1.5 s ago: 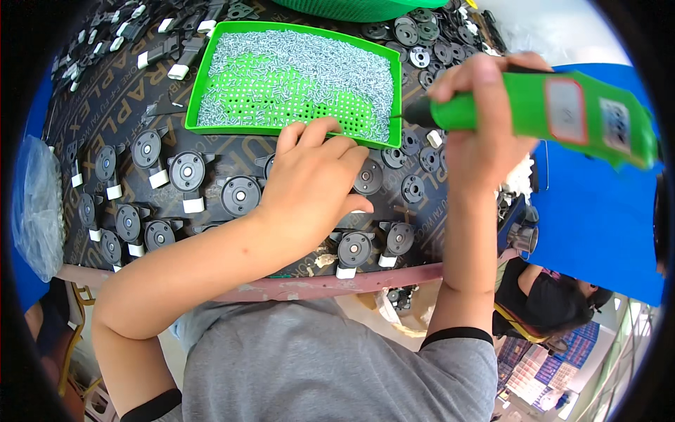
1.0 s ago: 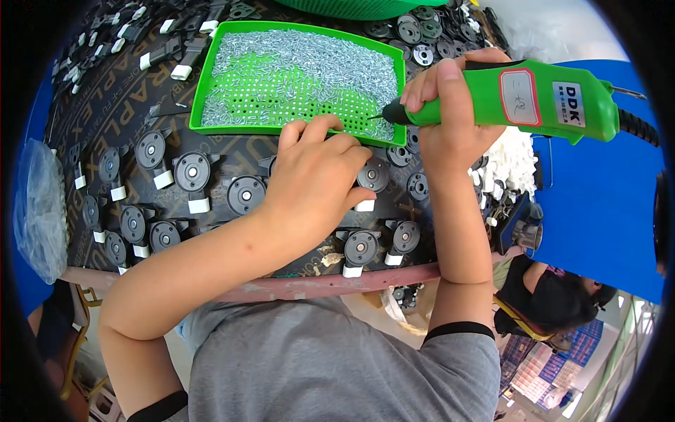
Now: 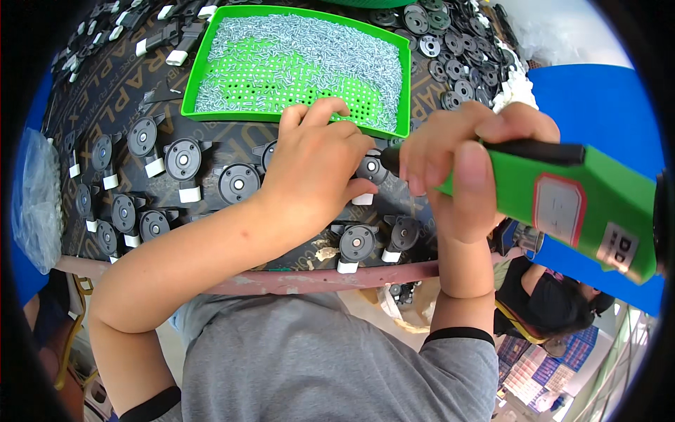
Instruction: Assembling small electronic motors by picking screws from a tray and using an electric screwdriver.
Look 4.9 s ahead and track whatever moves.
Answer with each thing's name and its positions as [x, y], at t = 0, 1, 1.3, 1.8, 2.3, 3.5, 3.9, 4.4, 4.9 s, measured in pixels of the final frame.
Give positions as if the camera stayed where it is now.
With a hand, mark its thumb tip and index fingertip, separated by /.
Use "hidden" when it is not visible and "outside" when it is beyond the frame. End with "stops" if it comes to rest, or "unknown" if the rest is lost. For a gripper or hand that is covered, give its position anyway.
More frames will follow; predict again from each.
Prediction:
green electric screwdriver: [533, 190] [519, 103] [503, 94] [527, 135] [387, 235] [505, 104] [500, 104] [378, 287] [328, 242]
black round motor with white plug: [238, 184] [265, 191] [280, 191] [284, 191] [293, 190] [295, 194] [295, 192] [300, 190] [301, 192]
left hand: [364, 183]/[367, 149] [261, 217]/[252, 171] [274, 216]/[269, 169] [275, 214]/[268, 166] [283, 219]/[280, 166] [288, 219]/[280, 169] [287, 217]/[278, 168] [292, 217]/[285, 165] [286, 218]/[286, 166]
right hand: [452, 133]/[485, 103] [445, 56]/[467, 53] [438, 54]/[449, 60] [537, 96]/[541, 65] [391, 318]/[449, 106] [487, 56]/[492, 45] [483, 55]/[484, 43] [380, 410]/[493, 210] [324, 320]/[374, 122]

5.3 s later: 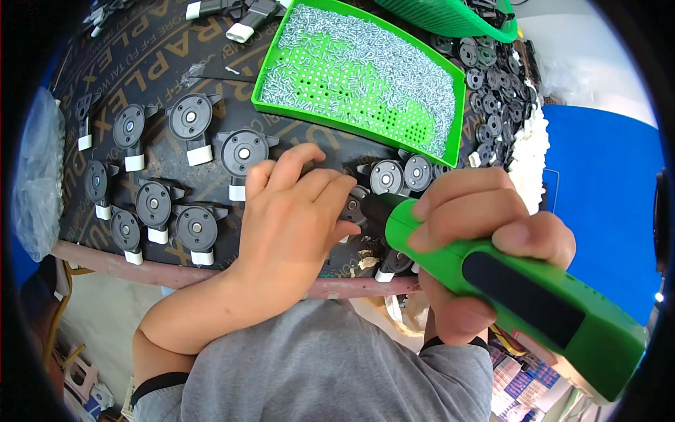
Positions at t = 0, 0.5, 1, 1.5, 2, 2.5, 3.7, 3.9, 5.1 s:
green electric screwdriver: [506, 283] [561, 164] [556, 167] [506, 318] [506, 306] [505, 309] [557, 154] [582, 197] [523, 321]
black round motor with white plug: [353, 205] [354, 200] [352, 199] [353, 198] [356, 198] [359, 198] [342, 165] stops
black round motor with white plug: [399, 257] [399, 257] [399, 257] [399, 257] [399, 257] [399, 257] [399, 257] [399, 255] [385, 240]
left hand: [341, 228]/[349, 181] [346, 227]/[347, 176] [341, 225]/[345, 174] [339, 226]/[350, 175] [341, 226]/[353, 174] [341, 224]/[357, 174] [367, 260]/[384, 215] [388, 283]/[403, 235] [381, 261]/[392, 221]
right hand: [437, 354]/[518, 221] [555, 137]/[572, 114] [561, 149]/[571, 115] [473, 397]/[554, 305] [478, 390]/[550, 290] [474, 384]/[534, 282] [551, 139]/[558, 107] [602, 207]/[603, 152] [507, 374]/[555, 294]

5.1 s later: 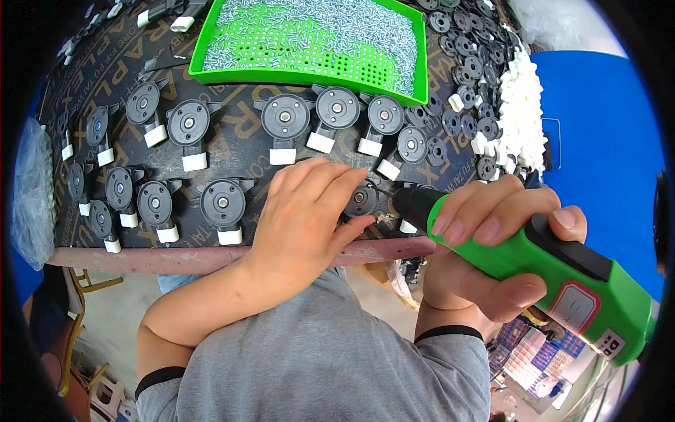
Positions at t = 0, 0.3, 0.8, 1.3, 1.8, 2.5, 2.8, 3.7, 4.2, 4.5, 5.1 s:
green electric screwdriver: [533, 262] [526, 263] [578, 196] [531, 66] [575, 179] [521, 246] [537, 247] [522, 48] [537, 273] [514, 268] [556, 289]
black round motor with white plug: [360, 197] [360, 197] [361, 191] [361, 189] [362, 189] [360, 189] [361, 187] [358, 180] [358, 178] [355, 178] [360, 181]
left hand: [359, 221]/[361, 173] [359, 222]/[361, 173] [363, 222]/[363, 165] [361, 221]/[355, 156] [360, 218]/[356, 163] [359, 214]/[357, 162] [359, 213]/[356, 162] [361, 209]/[352, 150] [359, 207]/[364, 150] [354, 207]/[362, 151] [358, 206]/[360, 155]
right hand: [520, 348]/[572, 213] [510, 347]/[556, 214] [626, 260]/[631, 146] [506, 33]/[519, 16] [632, 223]/[625, 120] [473, 339]/[541, 199] [497, 322]/[535, 200] [491, 14]/[503, 1] [544, 339]/[597, 217] [487, 340]/[543, 221] [550, 362]/[565, 274]

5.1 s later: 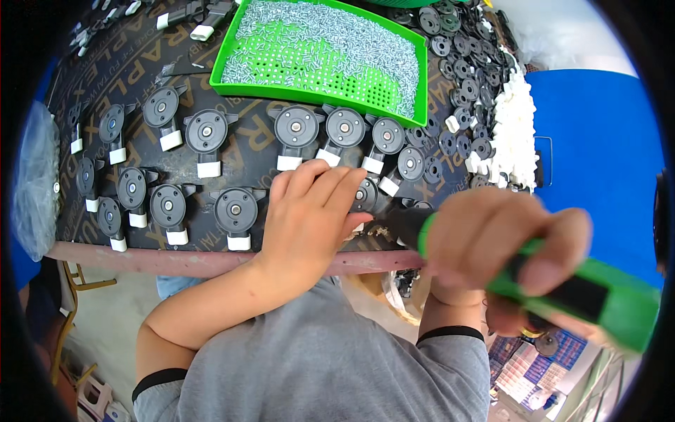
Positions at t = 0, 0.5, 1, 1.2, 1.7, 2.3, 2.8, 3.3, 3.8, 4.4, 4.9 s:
green electric screwdriver: [533, 280] [514, 78] [565, 141] [566, 252] [541, 288] [515, 267] [509, 261] [514, 264] [514, 270] [508, 258] [532, 96]
black round motor with white plug: [360, 195] [342, 179] [349, 177] [342, 175] stops
black round motor with white plug: [418, 213] [418, 213] [418, 213] [418, 213] [379, 213] stops
left hand: [356, 218]/[360, 171] [348, 210]/[361, 164] [364, 220]/[376, 176] [399, 243]/[413, 197] [375, 234]/[386, 199] [368, 231]/[374, 195] [374, 235]/[381, 197] [371, 235]/[379, 206] [372, 233]/[378, 202] [371, 231]/[385, 178] [377, 243]/[386, 180]
right hand: [534, 344]/[537, 265] [491, 48]/[503, 34] [600, 134]/[598, 101] [596, 250]/[605, 208] [551, 304]/[574, 256] [493, 309]/[529, 234] [499, 313]/[532, 234] [520, 313]/[547, 244] [519, 312]/[546, 247] [492, 285]/[522, 217] [513, 66]/[529, 54]

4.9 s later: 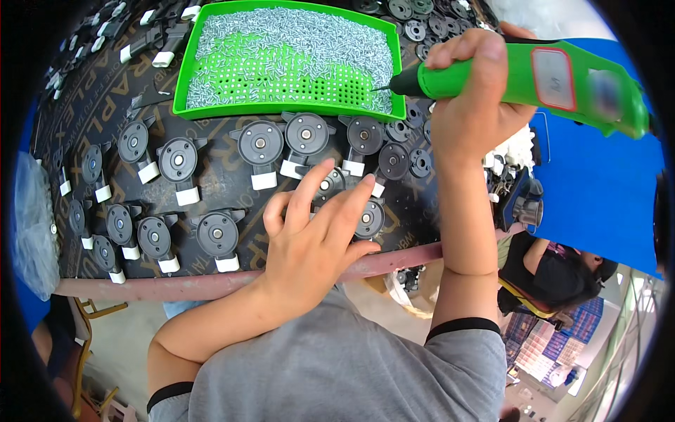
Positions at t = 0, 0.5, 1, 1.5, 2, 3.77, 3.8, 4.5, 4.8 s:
green electric screwdriver: [522, 76] [508, 64] [561, 220] [506, 282] [510, 283] [515, 67] [527, 74] [507, 310] [503, 308]
left hand: [371, 248]/[371, 184] [366, 240]/[368, 180] stops
right hand: [497, 43]/[513, 28] [473, 31]/[488, 18] [620, 239]/[622, 163] [500, 341]/[541, 246] [514, 333]/[551, 248] [499, 32]/[505, 14] [522, 45]/[518, 20] [490, 364]/[550, 272] [475, 362]/[534, 274]

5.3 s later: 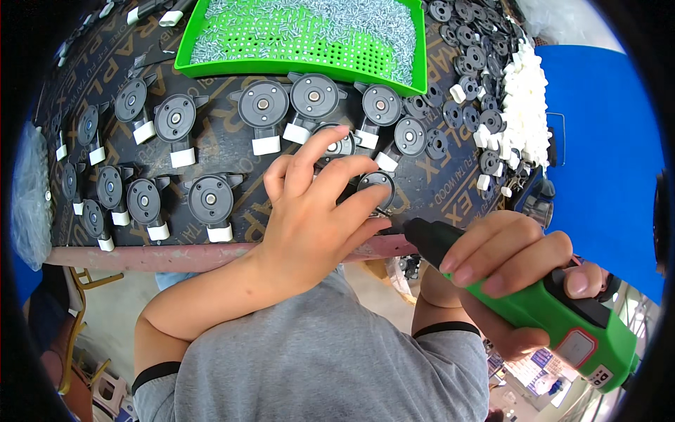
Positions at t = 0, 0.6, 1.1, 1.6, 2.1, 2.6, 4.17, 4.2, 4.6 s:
green electric screwdriver: [527, 301] [537, 326] [536, 329] [524, 304] [512, 302] [608, 177] [529, 272] [498, 305] [393, 299]
black round motor with white plug: [210, 198] [210, 198] [210, 198] [210, 198] [210, 198] [213, 199] [281, 187] stops
left hand: [372, 223]/[378, 194] [362, 213]/[380, 200] [364, 216]/[394, 189] [367, 222]/[377, 168] [367, 218]/[381, 172] [250, 230]/[230, 157] [294, 219]/[285, 160] stops
right hand: [508, 378]/[582, 278] [539, 402]/[604, 322] [544, 412]/[610, 328] [501, 384]/[578, 275] [486, 361]/[552, 268] unknown

